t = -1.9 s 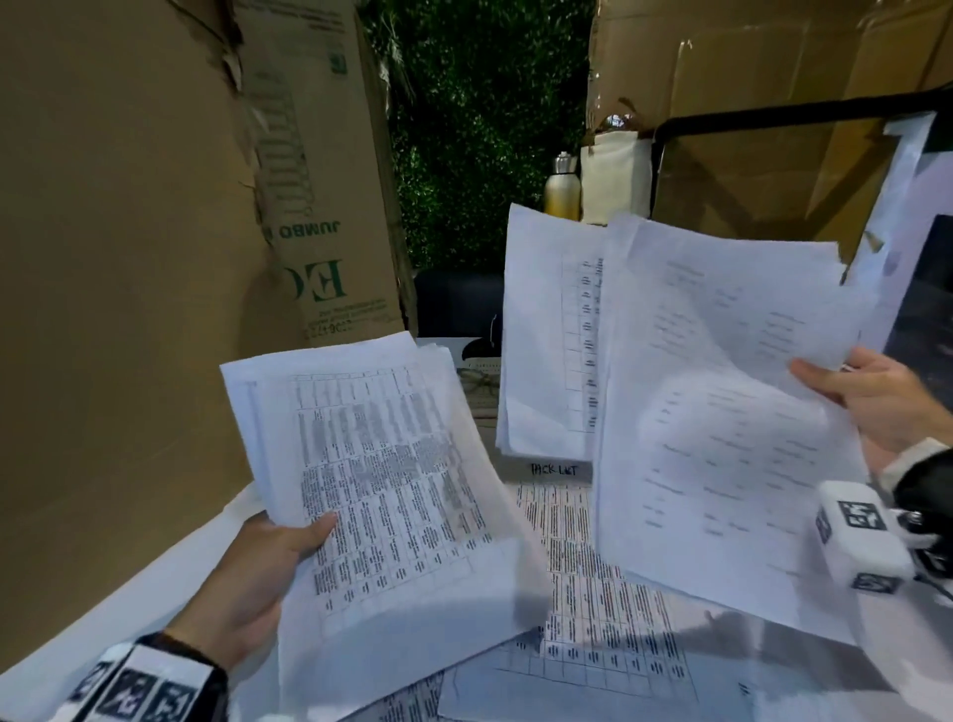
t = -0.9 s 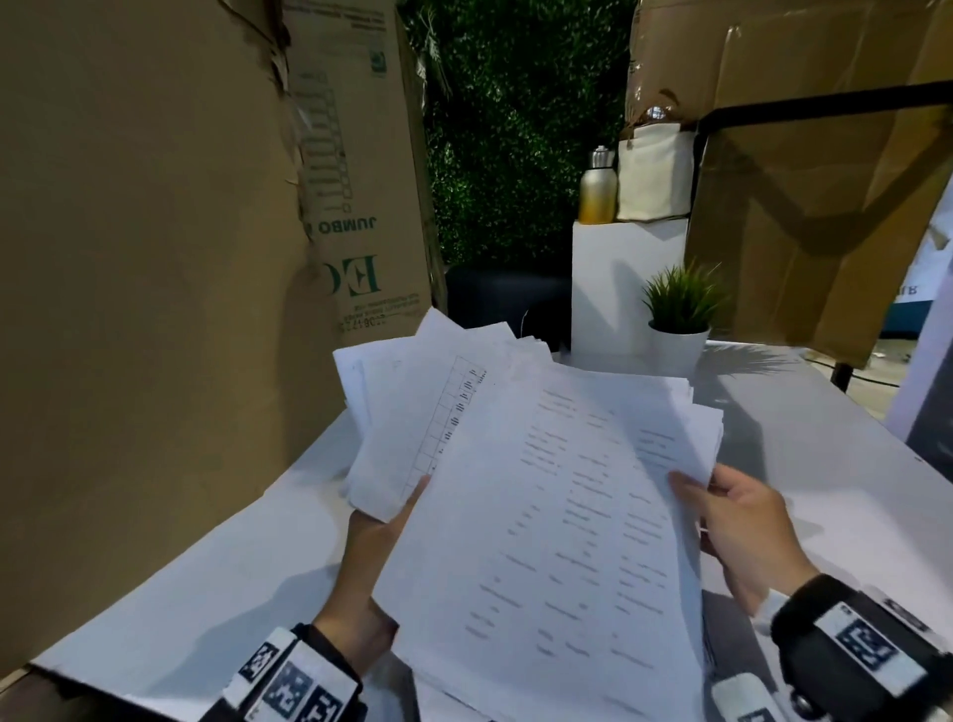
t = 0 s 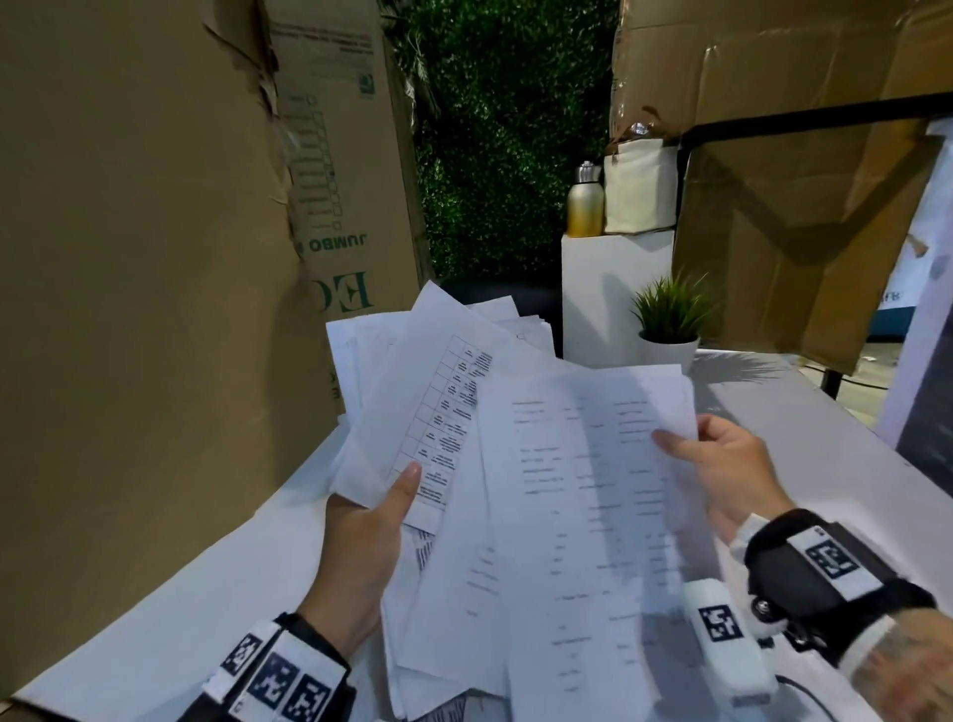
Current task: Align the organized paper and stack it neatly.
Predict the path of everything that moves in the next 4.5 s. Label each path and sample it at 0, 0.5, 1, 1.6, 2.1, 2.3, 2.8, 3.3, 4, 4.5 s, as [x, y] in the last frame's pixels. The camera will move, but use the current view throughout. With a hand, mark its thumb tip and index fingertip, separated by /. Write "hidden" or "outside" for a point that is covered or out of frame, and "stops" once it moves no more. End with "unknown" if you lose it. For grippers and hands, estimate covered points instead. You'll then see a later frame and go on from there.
stack of printed papers: [424, 462] [408, 425] [485, 478] [527, 486] [530, 422] [515, 460] [467, 464] [384, 414] [456, 481] [521, 514]
loose printed sheets: [596, 536] [712, 610] [712, 610] [712, 610] [712, 610] [712, 610] [712, 610] [712, 610] [712, 610] [855, 614]
left hand: [412, 467]/[401, 434] [330, 415]/[315, 387] [395, 471]/[406, 444] [422, 461]/[451, 468] [453, 450]/[448, 433] [475, 449]/[448, 417] [411, 463]/[411, 460] [347, 442]/[353, 431] [413, 459]/[416, 454] [464, 491]/[474, 472]
right hand: [651, 439]/[659, 433] [670, 440]/[685, 386] [573, 401]/[579, 402] [616, 466]/[596, 473] [617, 440]/[601, 412] [588, 453]/[576, 427] [549, 500]/[538, 469] outside/[542, 611] [720, 537]/[724, 471] [791, 554]/[846, 558]

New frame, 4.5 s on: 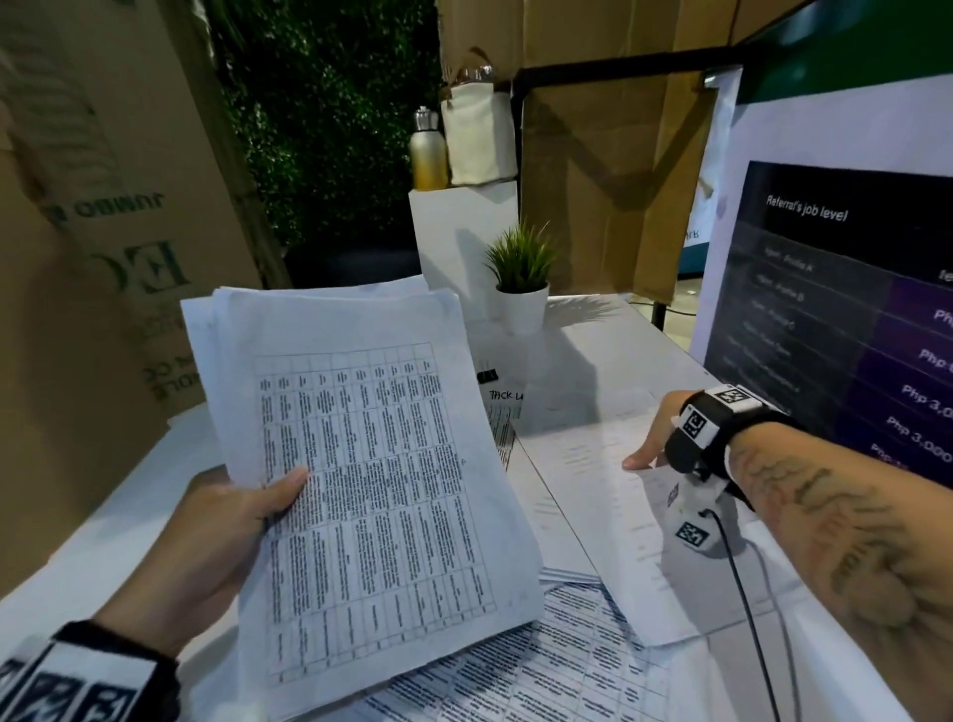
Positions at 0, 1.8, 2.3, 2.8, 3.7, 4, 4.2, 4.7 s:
stack of printed papers: [372, 484] [356, 429] [325, 450] [318, 443] [300, 453] [303, 459] [309, 453] [341, 461]
loose printed sheets: hidden hidden [567, 490] [562, 464] [533, 476] [533, 456] [541, 403] [523, 354]
left hand: [302, 473]/[314, 451] [313, 466]/[296, 428] [272, 467]/[262, 463] [240, 472]/[258, 454] [244, 467]/[240, 452] [246, 466]/[247, 444] [249, 463]/[251, 439] [275, 458]/[280, 444]
right hand: [621, 465]/[662, 458] [432, 349]/[432, 336] [620, 413]/[679, 385] [628, 398]/[639, 402] [569, 410]/[579, 403] [544, 425]/[585, 419] [567, 366]/[569, 354] [548, 292]/[528, 275]

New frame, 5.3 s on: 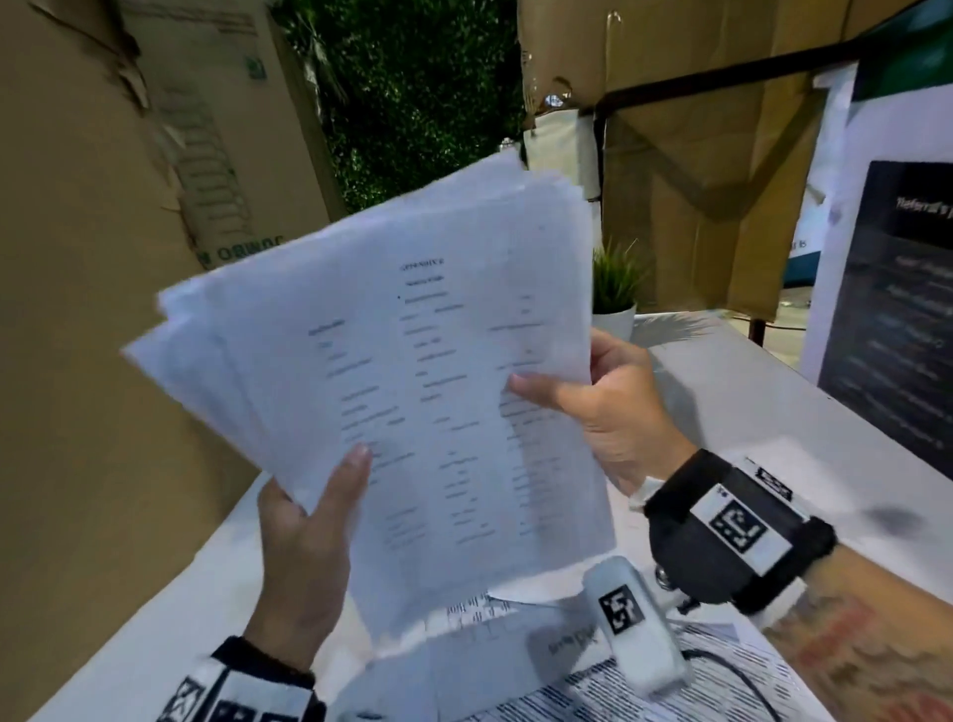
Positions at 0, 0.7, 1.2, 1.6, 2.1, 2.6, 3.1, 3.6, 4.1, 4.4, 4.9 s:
stack of printed papers: [424, 387] [418, 449] [375, 506] [335, 507] [326, 511] [337, 517] [392, 540] [477, 524] [452, 512] [468, 516] [480, 522]
loose printed sheets: hidden hidden [578, 523] [623, 442] [561, 533] [570, 459] [576, 364] hidden hidden hidden hidden
sheet with printed table: [670, 685] [670, 685] [670, 685] [670, 685] [670, 685] [670, 685] [670, 685] hidden hidden hidden [715, 494]
left hand: [365, 447]/[362, 433] [379, 485]/[362, 451] [320, 514]/[324, 498] [292, 514]/[298, 500] [266, 520]/[280, 519] [288, 539]/[296, 514] [378, 515]/[387, 492] [382, 468]/[425, 466] [390, 520]/[386, 508] [399, 509]/[402, 495] [399, 499]/[408, 483]
right hand: [524, 391]/[524, 345] [479, 441]/[470, 417] [614, 496]/[660, 423] [651, 375]/[659, 373] [553, 453]/[573, 460] [587, 417]/[591, 356] [639, 309]/[618, 301] [536, 462]/[564, 407] [608, 572]/[609, 572] [641, 643]/[632, 583] [728, 453]/[724, 446]

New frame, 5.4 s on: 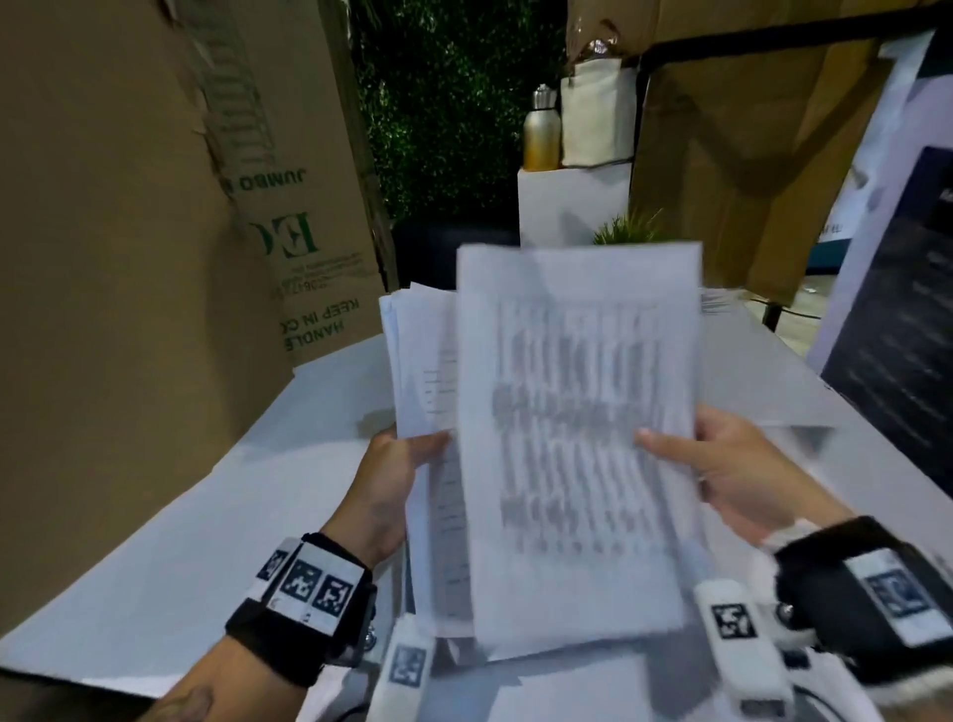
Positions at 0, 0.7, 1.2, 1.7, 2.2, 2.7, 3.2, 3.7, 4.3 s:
stack of printed papers: [432, 476] [560, 294] [575, 383] [565, 392] [558, 402] [593, 346] [596, 423] [574, 436] [570, 434]
left hand: [457, 437]/[467, 419] [488, 354]/[467, 321] [515, 356]/[511, 320] [504, 360]/[499, 333] [497, 370]/[508, 335] [488, 387]/[484, 385] [482, 405]/[485, 372] [483, 444]/[473, 403] [455, 385]/[453, 366]
right hand: [639, 438]/[635, 421] [654, 334]/[655, 314] [649, 347]/[650, 321] [677, 267]/[744, 169] [505, 345]/[515, 198] [640, 249]/[660, 252] [704, 396]/[696, 366] [678, 438]/[659, 399] [705, 392]/[669, 359]

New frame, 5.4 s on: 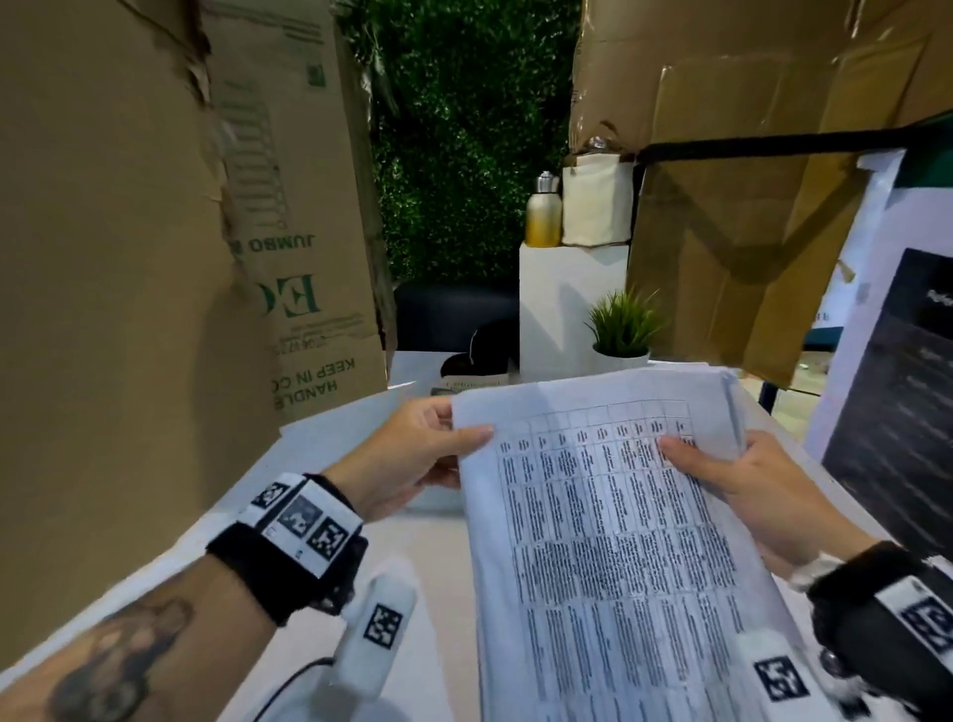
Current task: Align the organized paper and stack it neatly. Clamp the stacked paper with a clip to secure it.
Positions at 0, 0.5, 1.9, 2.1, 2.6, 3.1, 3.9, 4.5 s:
stack of printed papers: [610, 551] [552, 572] [559, 564] [567, 563] [576, 559] [599, 569] [613, 588] [614, 647]
black binder clip: hidden [573, 434] [576, 441] [580, 432] [603, 441] [593, 418] [634, 449] [603, 500]
left hand: [497, 441]/[499, 429] [497, 530]/[503, 522] [503, 498]/[510, 494] [514, 486]/[520, 494] [530, 487]/[541, 483] [522, 480]/[531, 468] [540, 500]/[552, 489] [522, 535]/[509, 492]
right hand: [662, 447]/[646, 449] [608, 460]/[613, 460] [592, 441]/[578, 435] [595, 447]/[591, 441] [624, 439]/[606, 444] [585, 428]/[594, 411] [607, 509]/[602, 476] [626, 506]/[633, 486]

